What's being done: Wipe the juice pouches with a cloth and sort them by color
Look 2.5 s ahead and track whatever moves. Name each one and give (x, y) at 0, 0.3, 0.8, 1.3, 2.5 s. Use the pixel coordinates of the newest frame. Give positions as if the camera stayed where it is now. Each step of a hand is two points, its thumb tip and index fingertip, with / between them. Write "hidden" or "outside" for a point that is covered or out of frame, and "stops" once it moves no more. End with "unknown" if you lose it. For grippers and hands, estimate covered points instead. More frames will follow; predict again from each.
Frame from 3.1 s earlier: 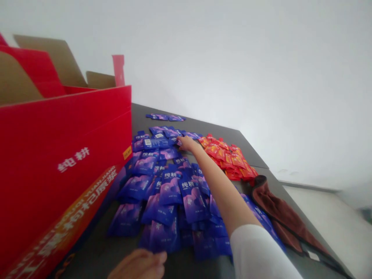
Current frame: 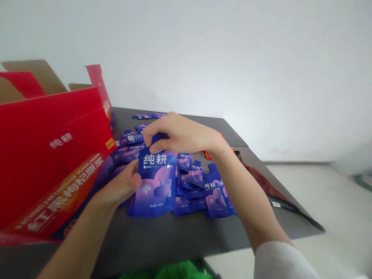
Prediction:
purple juice pouch: (155, 180) (121, 198) (118, 190) (115, 181) (123, 243)
purple juice pouch: hidden hidden (157, 141) (142, 175) (136, 255)
left hand: (147, 163)/(157, 155) (130, 199)/(138, 182) unknown
right hand: (150, 150)/(152, 151) (150, 144)/(148, 140) (155, 141)/(156, 136) (139, 170)/(154, 162) (139, 266)/(137, 245)

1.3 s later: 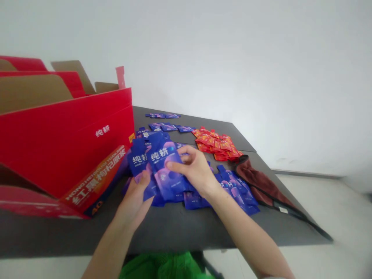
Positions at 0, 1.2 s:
purple juice pouch: (142, 170) (145, 225)
purple juice pouch: (167, 167) (157, 237)
left hand: (150, 169)/(156, 159) (165, 240)/(163, 217)
right hand: (166, 162)/(176, 157) (158, 247)/(157, 229)

